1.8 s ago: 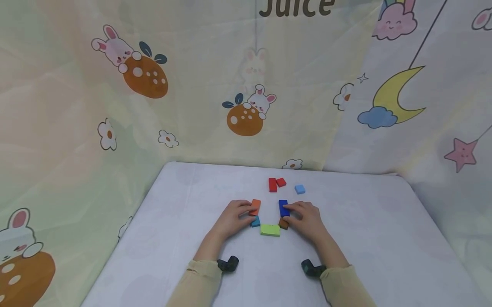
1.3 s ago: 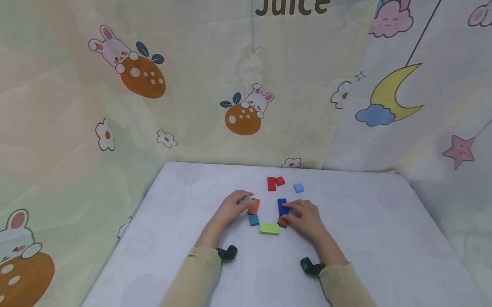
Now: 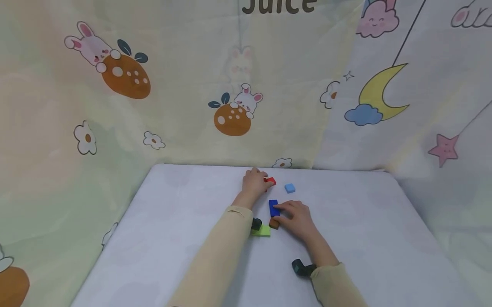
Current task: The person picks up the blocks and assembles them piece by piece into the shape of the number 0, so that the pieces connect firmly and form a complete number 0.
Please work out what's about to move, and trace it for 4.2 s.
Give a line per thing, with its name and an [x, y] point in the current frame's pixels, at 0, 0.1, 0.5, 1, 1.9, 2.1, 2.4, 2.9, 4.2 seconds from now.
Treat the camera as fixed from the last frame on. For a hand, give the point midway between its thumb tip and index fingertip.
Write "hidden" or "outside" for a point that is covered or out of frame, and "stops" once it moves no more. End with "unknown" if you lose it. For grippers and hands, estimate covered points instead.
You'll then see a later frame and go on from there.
small red square block: [271, 181] [271, 181] [271, 181] [273, 179] [246, 187] [246, 190] [247, 193] stops
left hand: [272, 181] [271, 181] [272, 182] [274, 180] [248, 188] [247, 191] [248, 193] stops

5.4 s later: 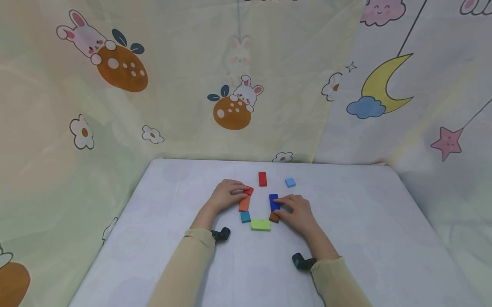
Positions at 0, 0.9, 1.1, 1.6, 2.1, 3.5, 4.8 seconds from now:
light blue square block: [290, 182] [290, 182] [290, 182] [290, 182] [290, 182] [290, 182] [273, 187]

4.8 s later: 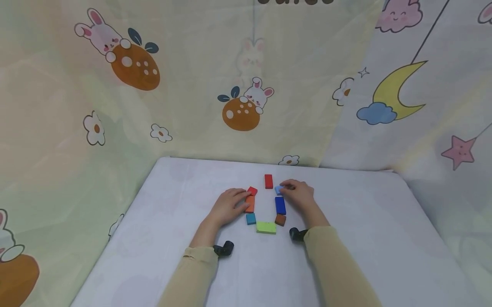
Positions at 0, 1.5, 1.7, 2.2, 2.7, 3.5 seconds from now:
right hand: [283, 188] [282, 187] [283, 184] [279, 179] [272, 179] [270, 182]

